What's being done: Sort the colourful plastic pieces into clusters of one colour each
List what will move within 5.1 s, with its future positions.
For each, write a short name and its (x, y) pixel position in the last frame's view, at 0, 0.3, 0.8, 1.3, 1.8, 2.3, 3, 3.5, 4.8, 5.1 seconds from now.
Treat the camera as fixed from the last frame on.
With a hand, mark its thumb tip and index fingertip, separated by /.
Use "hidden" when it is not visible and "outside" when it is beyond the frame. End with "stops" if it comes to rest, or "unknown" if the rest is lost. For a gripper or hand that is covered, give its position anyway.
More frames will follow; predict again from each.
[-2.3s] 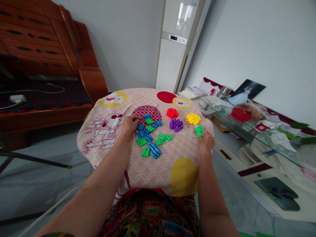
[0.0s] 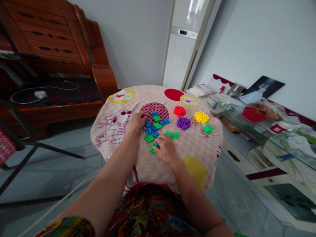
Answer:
green plastic piece: (149, 138) (147, 138) (163, 132) (219, 128) (211, 129) hidden hidden hidden hidden hidden
green plastic piece: (169, 134) (169, 134) (169, 134) (169, 134) (169, 134) (169, 134) (169, 135) (201, 132) hidden hidden
right hand: (153, 147)/(153, 145) (147, 141)/(147, 140) (164, 132)/(163, 133) (222, 128)/(220, 129) (215, 128)/(214, 129) (209, 125)/(206, 126) (170, 137)/(167, 133) (202, 133)/(201, 131) (184, 134)/(182, 134) (174, 138)/(177, 138)

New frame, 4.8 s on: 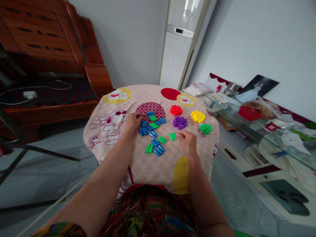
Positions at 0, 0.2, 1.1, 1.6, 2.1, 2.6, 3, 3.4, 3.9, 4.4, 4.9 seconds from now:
green plastic piece: (173, 136) (172, 137) (213, 134) (211, 131) hidden hidden hidden hidden hidden hidden hidden
green plastic piece: (154, 125) (154, 125) (154, 125) (154, 125) (154, 125) (153, 125) (175, 125) (203, 128) hidden hidden hidden
right hand: (181, 134)/(179, 134) (171, 138)/(174, 138) (212, 135)/(212, 137) (209, 133)/(209, 134) (187, 131)/(184, 129) (153, 128)/(155, 127) (179, 125)/(176, 127) (206, 128)/(204, 128) (197, 125)/(196, 125) (154, 117)/(158, 119) (157, 119)/(156, 118)

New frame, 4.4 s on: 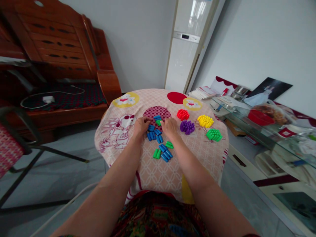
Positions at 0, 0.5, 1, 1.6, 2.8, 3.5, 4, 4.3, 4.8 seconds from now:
green plastic piece: (159, 122) (163, 122) (215, 140) (217, 139) hidden hidden hidden hidden hidden
green plastic piece: (157, 153) (157, 153) (157, 153) (157, 153) (168, 141) (193, 143) (212, 145) (215, 144) (217, 143)
right hand: (161, 122)/(164, 123) (164, 124)/(163, 123) (217, 142)/(215, 138) (220, 141)/(217, 138) (169, 143)/(166, 142) (193, 145)/(195, 143) (215, 147)/(212, 144) (218, 146)/(216, 143) (215, 145)/(216, 140)

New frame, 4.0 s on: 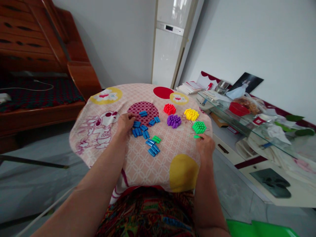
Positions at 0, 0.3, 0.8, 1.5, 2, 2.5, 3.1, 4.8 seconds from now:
green plastic piece: (197, 137) (200, 135) (202, 134) (207, 132) (204, 131) hidden hidden hidden
green plastic piece: (157, 140) (157, 140) (157, 140) (157, 140) (157, 140) (156, 139) (183, 132) hidden
right hand: (200, 138)/(197, 136) (203, 137)/(201, 134) (200, 136)/(201, 132) (206, 135)/(207, 131) (208, 135)/(209, 128) (160, 139)/(160, 139) (186, 133)/(183, 132) (173, 139)/(172, 141)

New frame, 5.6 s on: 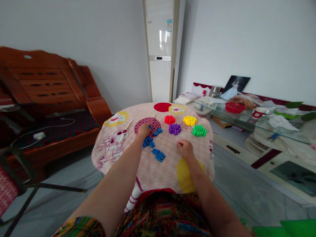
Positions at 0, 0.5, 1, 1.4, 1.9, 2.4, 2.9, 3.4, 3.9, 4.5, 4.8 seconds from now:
blue plastic piece: (150, 128) (173, 140) (177, 142) (187, 138) stops
blue plastic piece: (143, 137) (143, 137) (143, 137) (143, 137) (143, 137) (178, 137) (183, 139) stops
pair of blue plastic pieces: (160, 156) (160, 156) (160, 156) (160, 156) (160, 156) (160, 156) (160, 156) (160, 156) (160, 156) (162, 154) (172, 141)
left hand: (153, 127)/(153, 126) (173, 141)/(174, 140) (174, 141)/(176, 138) (141, 134)/(143, 129) (144, 137)/(143, 134) (178, 139)/(180, 135) (182, 143)/(184, 139) (170, 138)/(171, 133) (153, 154)/(159, 151) (159, 158)/(164, 153) (171, 146)/(175, 141)
right hand: (178, 144)/(176, 146) (178, 145)/(176, 139) (176, 144)/(175, 141) (187, 139)/(186, 138) (188, 141)/(186, 140) (187, 141)/(186, 138) (187, 142)/(186, 137) (190, 142)/(188, 137) stops

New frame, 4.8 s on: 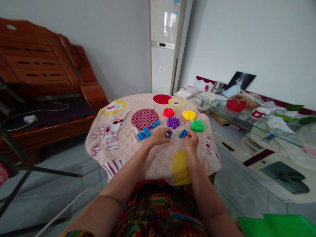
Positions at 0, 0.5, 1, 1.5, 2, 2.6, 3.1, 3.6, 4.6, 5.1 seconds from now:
pair of blue plastic pieces: (169, 135) (181, 133) hidden hidden hidden hidden hidden hidden hidden hidden
blue plastic piece: (141, 136) (141, 136) (141, 136) (140, 132) (174, 132) (178, 133) (178, 133) hidden hidden hidden
blue plastic piece: (146, 130) (146, 130) (146, 130) (146, 130) (146, 130) (146, 130) (146, 130) (147, 130) (184, 134) hidden
left hand: (168, 140)/(172, 135) (176, 135)/(182, 130) (161, 132)/(165, 128) (141, 135)/(142, 133) (175, 127)/(175, 130) (176, 134)/(175, 133) (175, 136)/(176, 132) (149, 126)/(147, 125) (184, 138)/(184, 136) (164, 123)/(165, 119)

